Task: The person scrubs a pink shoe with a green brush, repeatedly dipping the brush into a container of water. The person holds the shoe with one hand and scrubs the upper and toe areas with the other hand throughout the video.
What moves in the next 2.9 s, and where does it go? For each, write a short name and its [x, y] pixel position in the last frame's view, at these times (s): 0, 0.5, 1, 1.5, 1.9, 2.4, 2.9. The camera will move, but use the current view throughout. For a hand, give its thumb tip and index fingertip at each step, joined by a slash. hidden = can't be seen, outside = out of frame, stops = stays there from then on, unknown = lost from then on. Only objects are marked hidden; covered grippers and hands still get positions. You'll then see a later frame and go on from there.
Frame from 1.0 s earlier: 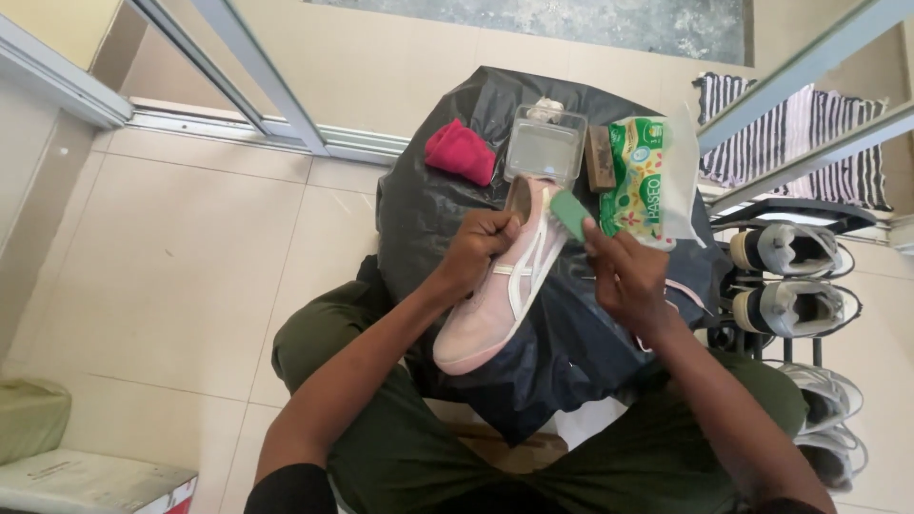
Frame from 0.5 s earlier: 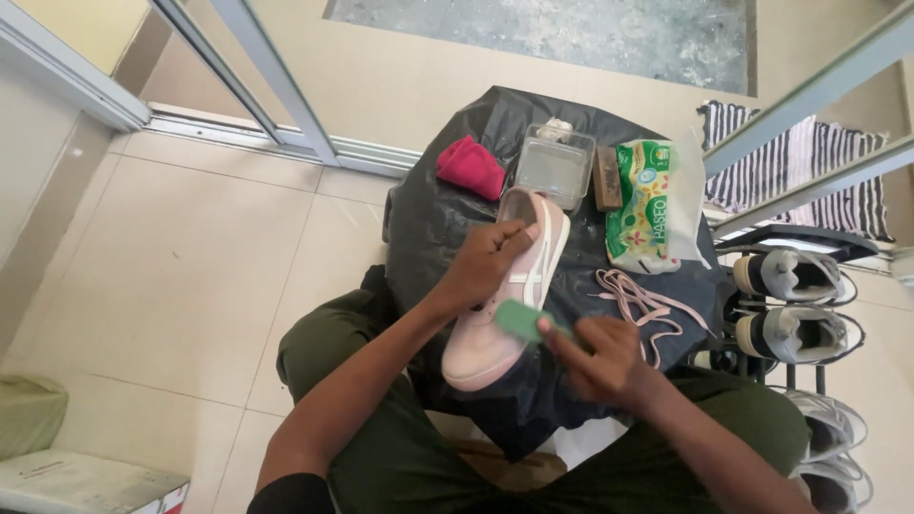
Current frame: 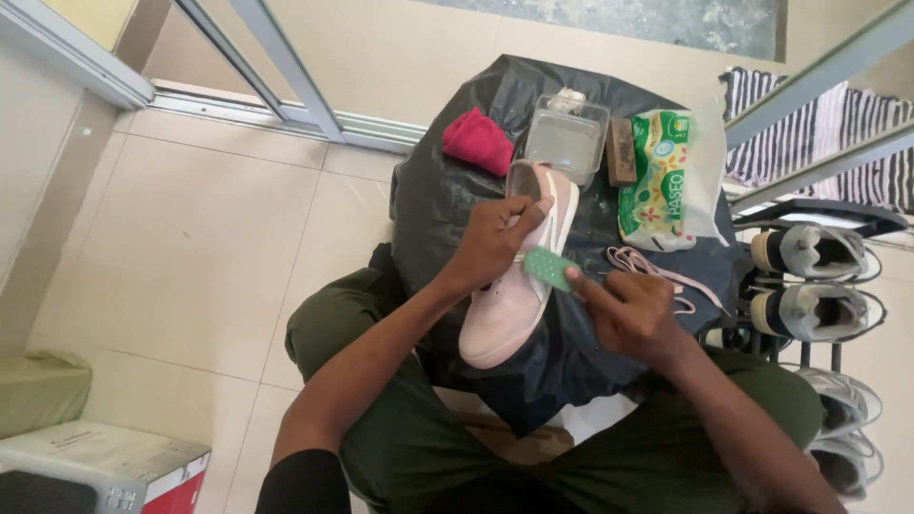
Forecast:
pink shoe: [520, 267] [516, 265] [512, 254] stops
green brush: [556, 271] [515, 345] [571, 286] [524, 343] [538, 329] [539, 334] [547, 321]
left hand: [538, 202]/[527, 236] [536, 204]/[508, 233] [513, 179]/[514, 217] [496, 172]/[496, 214] [487, 172]/[489, 213] [487, 171]/[495, 210] [493, 173]/[483, 216]
right hand: [589, 297]/[569, 284] [562, 363]/[525, 340] [605, 308]/[585, 300] [568, 366]/[539, 348] [582, 353]/[553, 341] [580, 367]/[555, 349] [578, 336]/[565, 320]

